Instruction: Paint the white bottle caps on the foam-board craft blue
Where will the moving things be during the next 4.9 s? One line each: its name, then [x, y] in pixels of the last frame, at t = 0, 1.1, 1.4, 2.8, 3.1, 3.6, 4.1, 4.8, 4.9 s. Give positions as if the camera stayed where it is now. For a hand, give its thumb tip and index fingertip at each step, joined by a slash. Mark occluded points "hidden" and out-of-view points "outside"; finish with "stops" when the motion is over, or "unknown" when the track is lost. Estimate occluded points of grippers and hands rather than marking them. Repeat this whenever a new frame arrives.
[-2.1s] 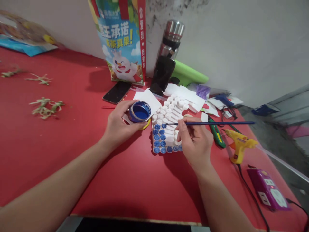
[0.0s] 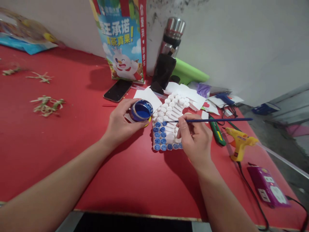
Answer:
long blue paintbrush: [208, 121] [208, 127] [208, 127] [204, 126] [205, 126] [208, 119] [209, 118] [214, 120] [209, 120]
right hand: [180, 120]/[179, 123] [176, 123]/[174, 126] [175, 124]/[173, 126] [174, 124]/[173, 128] [175, 124]/[173, 129] [181, 121]/[180, 125] [182, 120]/[181, 124] [184, 119]/[183, 122] [183, 120]/[181, 124]

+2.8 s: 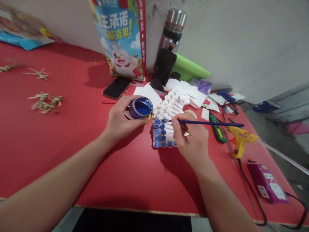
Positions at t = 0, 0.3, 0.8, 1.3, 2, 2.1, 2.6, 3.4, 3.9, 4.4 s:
long blue paintbrush: [205, 122] [206, 123] [209, 115] [210, 115] [215, 116] [210, 116] [205, 113] [206, 117] stops
right hand: [174, 121]/[173, 125] [175, 121]/[173, 126] [181, 118]/[180, 122] [182, 116]/[181, 121] [184, 116]/[183, 119] [183, 117]/[181, 121] [176, 115]/[176, 119] [176, 118]/[175, 122] stops

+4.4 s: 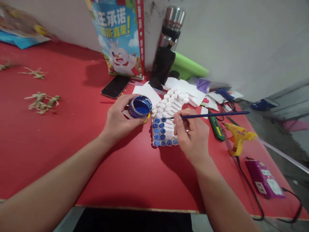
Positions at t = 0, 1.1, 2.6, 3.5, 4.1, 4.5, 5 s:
small jar of blue paint: [140, 107] [140, 107] [146, 108] [150, 113] [138, 102] [147, 120] [151, 131]
long blue paintbrush: [207, 115] [207, 114] [210, 110] [209, 114] [218, 119] [234, 116] [226, 105]
foam-board craft with white and blue caps: [169, 119] [169, 119] [169, 119] [174, 122] [179, 130] stops
left hand: [147, 118]/[143, 100] [147, 117]/[143, 99] [156, 121]/[147, 101] [158, 125]/[151, 106] [150, 117]/[140, 96] [153, 133]/[151, 115] [151, 142]/[155, 131]
right hand: [176, 117]/[175, 120] [176, 117]/[175, 121] [203, 103]/[203, 110] [207, 109]/[205, 116] [213, 115]/[211, 121] [229, 110]/[227, 118] [220, 94]/[215, 105]

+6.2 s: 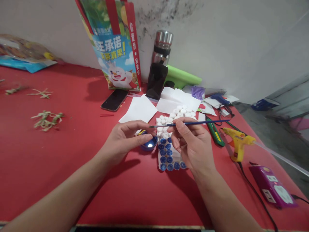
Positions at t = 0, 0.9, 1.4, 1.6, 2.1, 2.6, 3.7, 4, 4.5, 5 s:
long blue paintbrush: [189, 123] [187, 128] [190, 129] [191, 130] [196, 128] [197, 128] [207, 124] [205, 125] [206, 125] [213, 123]
left hand: [157, 136]/[153, 130] [149, 126]/[143, 128] [147, 124]/[142, 125] [147, 124]/[142, 125] [144, 121]/[141, 122] [140, 112]/[139, 122] [152, 135]/[149, 132] [152, 135]/[150, 136] [146, 126]/[144, 135] [153, 156]/[154, 122]
right hand: [177, 120]/[175, 123] [178, 127]/[175, 126] [178, 129]/[176, 127] [177, 129]/[175, 126] [182, 126]/[179, 123] [183, 125]/[180, 123] [194, 121]/[191, 118] [191, 122]/[188, 119] [194, 121]/[192, 119] [200, 120]/[197, 117]

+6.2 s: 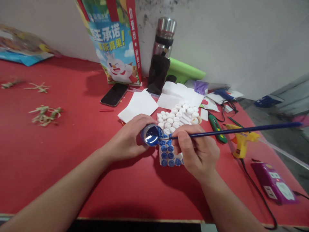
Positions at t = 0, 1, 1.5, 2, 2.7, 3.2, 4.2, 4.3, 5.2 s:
small jar of blue paint: [151, 135] [152, 137] [151, 135] [150, 133] [146, 126] stops
long blue paintbrush: [227, 131] [199, 126] [211, 125] [209, 124] [248, 120] [235, 123] [212, 126] [212, 126] [208, 125]
left hand: [153, 142]/[159, 127] [152, 141]/[159, 128] [153, 142]/[159, 128] [153, 140]/[157, 127] [150, 133]/[150, 119] stops
right hand: [177, 134]/[172, 137] [166, 131]/[164, 138] [174, 130]/[170, 135] [175, 130]/[172, 137] [208, 112]/[202, 116] [197, 124]/[193, 130] [183, 127]/[180, 132] [183, 127]/[180, 133] [180, 126]/[178, 131]

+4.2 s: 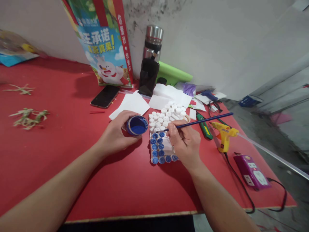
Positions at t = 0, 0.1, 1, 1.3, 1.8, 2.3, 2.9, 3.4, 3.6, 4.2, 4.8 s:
small jar of blue paint: [137, 126] [137, 126] [137, 125] [137, 125] [137, 126] [137, 126] [137, 125] [136, 113] [136, 111] [135, 121] [137, 122]
long blue paintbrush: [194, 123] [195, 123] [191, 123] [193, 123] [198, 121] [197, 121] [189, 120] [187, 118] [192, 118] [190, 117] [188, 118]
left hand: [142, 134]/[141, 120] [142, 134]/[140, 120] [141, 133]/[140, 120] [141, 133]/[141, 119] [141, 133]/[141, 119] [141, 134]/[141, 120] [142, 134]/[141, 119] [146, 124]/[140, 106] [146, 123]/[138, 105] [143, 130]/[139, 116] [144, 132]/[140, 116]
right hand: [170, 125]/[168, 131] [170, 125]/[168, 131] [167, 125]/[166, 129] [169, 125]/[167, 129] [173, 122]/[171, 127] [172, 124]/[172, 130] [170, 123]/[169, 131] [172, 121]/[170, 127] [175, 120]/[173, 125] [172, 120]/[173, 126] [170, 121]/[172, 127]

